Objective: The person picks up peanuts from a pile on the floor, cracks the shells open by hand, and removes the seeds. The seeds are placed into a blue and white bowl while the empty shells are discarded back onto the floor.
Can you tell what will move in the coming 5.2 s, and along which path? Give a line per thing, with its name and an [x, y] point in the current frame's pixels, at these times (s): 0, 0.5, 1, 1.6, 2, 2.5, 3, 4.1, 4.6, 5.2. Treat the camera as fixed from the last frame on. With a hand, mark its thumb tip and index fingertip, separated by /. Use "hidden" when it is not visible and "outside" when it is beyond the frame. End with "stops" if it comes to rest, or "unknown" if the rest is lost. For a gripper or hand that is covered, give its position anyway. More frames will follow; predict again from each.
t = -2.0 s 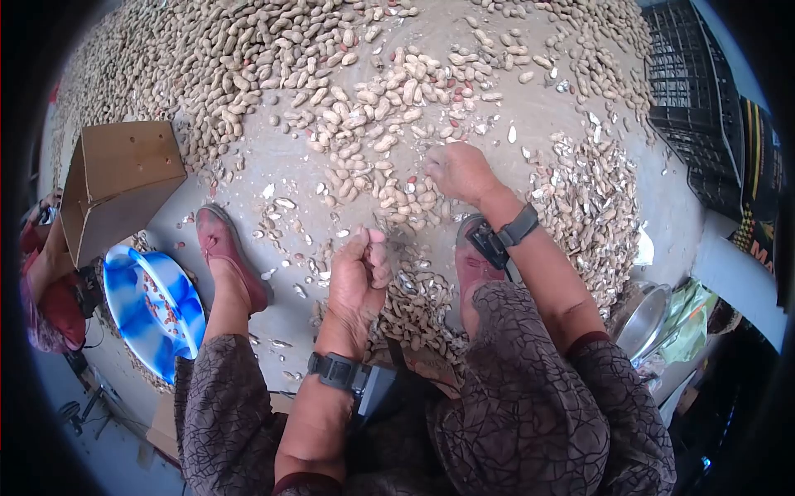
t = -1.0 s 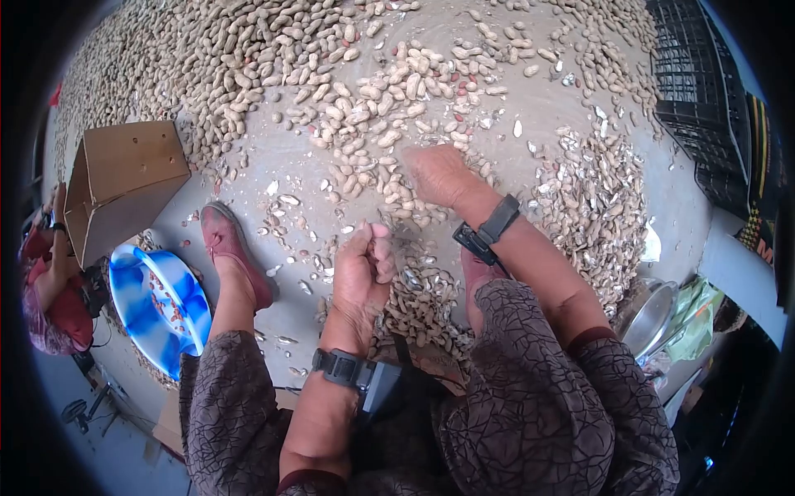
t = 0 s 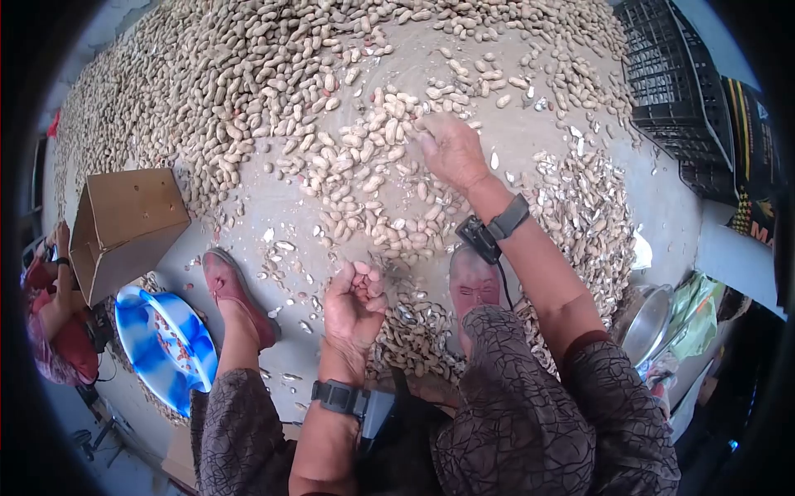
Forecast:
left hand: [342, 262]/[361, 269] [351, 269]/[365, 276] [348, 268]/[364, 275] [348, 268]/[364, 276] [347, 269]/[363, 277] [357, 267]/[372, 275] [357, 268]/[372, 275] [353, 267]/[368, 274] [356, 266]/[370, 273] [357, 265]/[377, 263]
right hand: [422, 138]/[423, 135] [438, 137]/[439, 132] [454, 158]/[455, 154] [433, 123]/[431, 118] [439, 135]/[438, 135] [450, 166]/[450, 162] [460, 179]/[455, 180] [437, 186]/[438, 185] [436, 180]/[439, 178] [438, 191]/[425, 192]

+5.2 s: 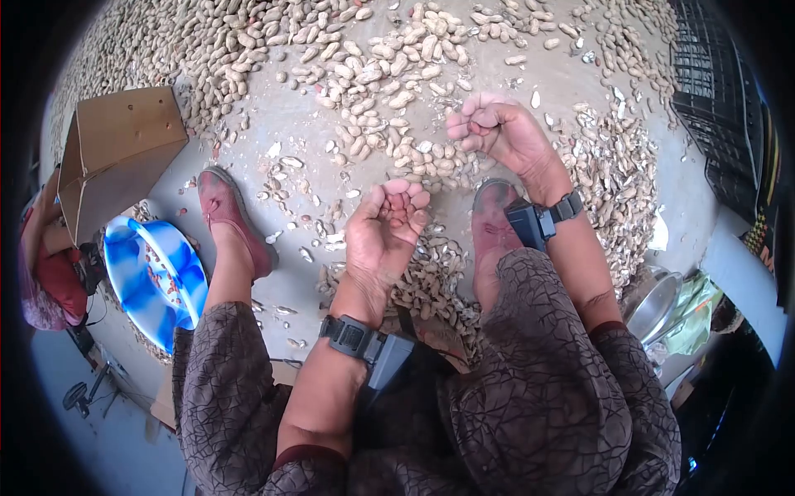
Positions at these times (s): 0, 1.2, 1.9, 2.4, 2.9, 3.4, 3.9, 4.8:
handful of red peanut seeds: [396, 208] [150, 286] hidden hidden hidden hidden hidden hidden
peanut in tan shell: hidden hidden hidden hidden [538, 138] [682, 329] hidden hidden
left hand: [377, 186]/[402, 185] [120, 282]/[140, 276] [425, 255]/[435, 256] [438, 249]/[448, 256] [442, 239]/[455, 243] [643, 347]/[657, 282] unknown
right hand: [480, 115]/[465, 114] [526, 147]/[519, 152] [502, 148]/[512, 142] [520, 124]/[520, 125] [532, 137]/[524, 134] [722, 352]/[682, 327] unknown

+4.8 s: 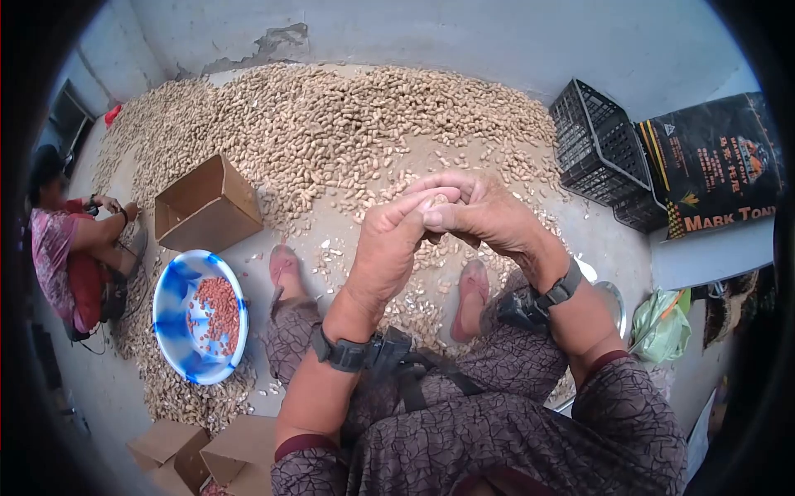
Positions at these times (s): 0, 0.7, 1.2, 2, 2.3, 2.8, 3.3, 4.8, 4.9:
peanut in tan shell: [436, 203] [438, 198] [443, 199] [423, 192] [402, 187] [407, 173] [485, 211] hidden hidden
left hand: [432, 203]/[451, 194] [418, 198]/[449, 184] [436, 206]/[453, 194] [418, 198]/[441, 193] [394, 178]/[417, 175] [402, 178]/[412, 156] [411, 225]/[424, 223] [443, 233]/[453, 249] [443, 230]/[454, 247]
right hand: [427, 214]/[412, 194] [427, 205]/[408, 196] [433, 216]/[412, 192] [413, 199]/[397, 191] [413, 205]/[401, 199] [420, 172]/[414, 187] [489, 209]/[488, 210] [476, 281]/[471, 282] [474, 283]/[471, 284]

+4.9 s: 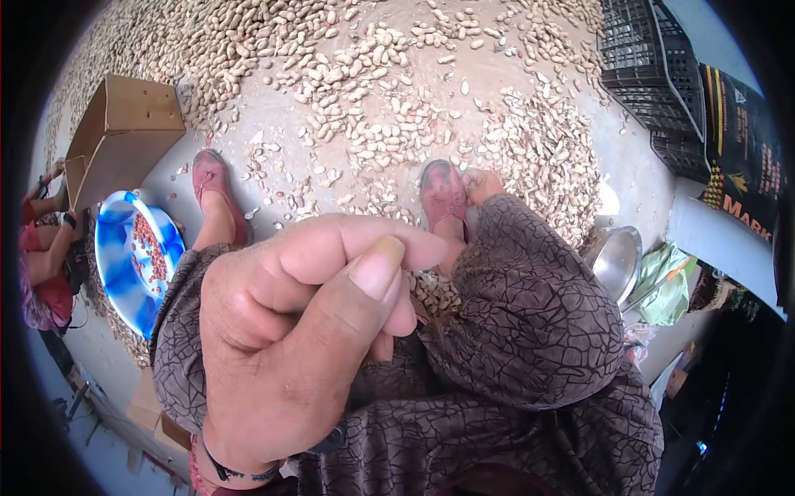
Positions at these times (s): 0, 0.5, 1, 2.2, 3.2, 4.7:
left hand: [379, 233]/[422, 250] [360, 230]/[399, 236] [343, 214]/[374, 237] [323, 261]/[374, 252] [333, 273]/[388, 269] [164, 281]/[246, 265]
right hand: [468, 187]/[463, 188] [465, 188]/[459, 185] [469, 190]/[469, 188] [490, 167]/[482, 166] [461, 173]/[457, 173] [466, 177]/[469, 181]

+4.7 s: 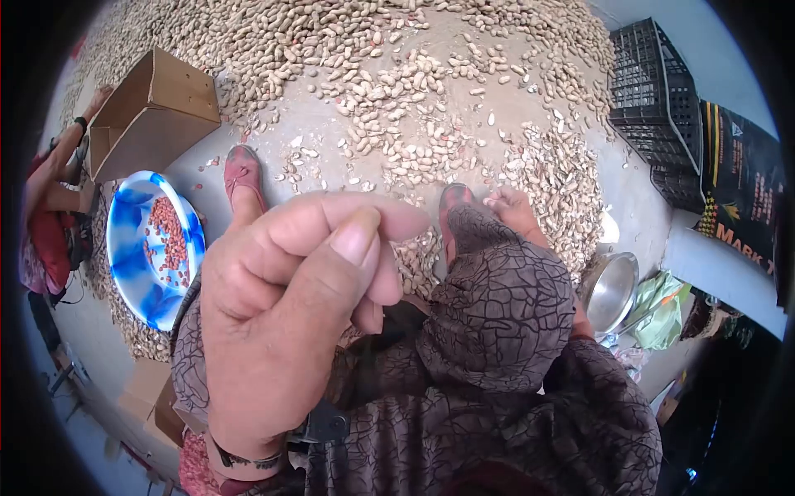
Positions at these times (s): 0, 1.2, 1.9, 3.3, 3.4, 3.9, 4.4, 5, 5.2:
peanut in tan shell: hidden [436, 382] [427, 269] [431, 264] [439, 263] hidden hidden hidden hidden
peanut in tan shell: hidden hidden hidden hidden hidden [498, 276] [502, 250] [507, 210] [462, 191]
left hand: [364, 215]/[406, 224] [435, 369]/[429, 354] [379, 270]/[421, 258] [404, 263]/[429, 253] [394, 244]/[425, 235] [472, 300]/[490, 278] [466, 261]/[463, 239] [506, 236]/[518, 190] [471, 216]/[485, 172]
right hand: [489, 200]/[491, 204] [484, 451]/[479, 384] [469, 232]/[443, 241] [449, 281]/[435, 258] [465, 280]/[457, 267] [520, 199]/[458, 240] [477, 213]/[452, 258] [550, 206]/[535, 209] [507, 188]/[501, 192]

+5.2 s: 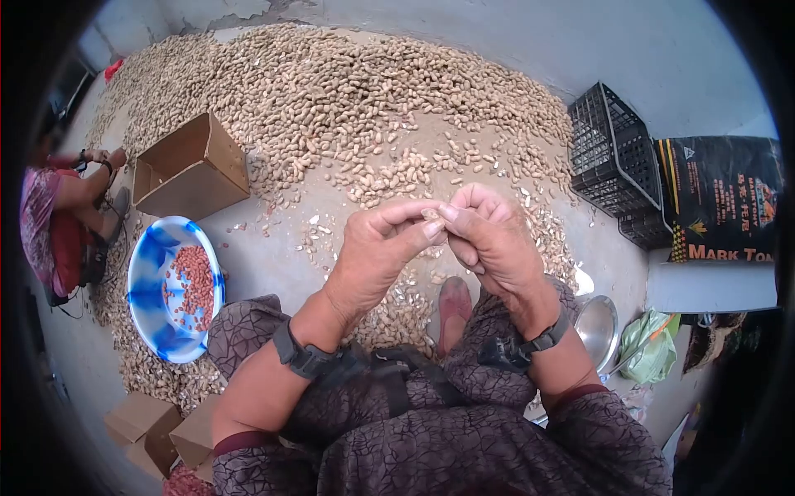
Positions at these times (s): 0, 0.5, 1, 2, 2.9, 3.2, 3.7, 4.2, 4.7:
peanut in tan shell: [432, 217] [414, 211] [420, 240] [421, 236] [449, 218] [428, 207] [424, 210] hidden hidden
left hand: [437, 228]/[444, 210] [408, 222]/[418, 222] [428, 250]/[437, 239] [414, 245]/[443, 236] [454, 232]/[477, 216] [423, 206]/[450, 205] [419, 213]/[437, 212] [422, 213]/[420, 214] [418, 214]/[420, 215]
right hand: [450, 209]/[451, 216] [431, 183]/[425, 195] [419, 246]/[412, 239] [421, 245]/[402, 227] [440, 219]/[420, 220] [442, 211]/[423, 218] [439, 217]/[428, 220] [434, 216]/[427, 214] [432, 214]/[434, 222]

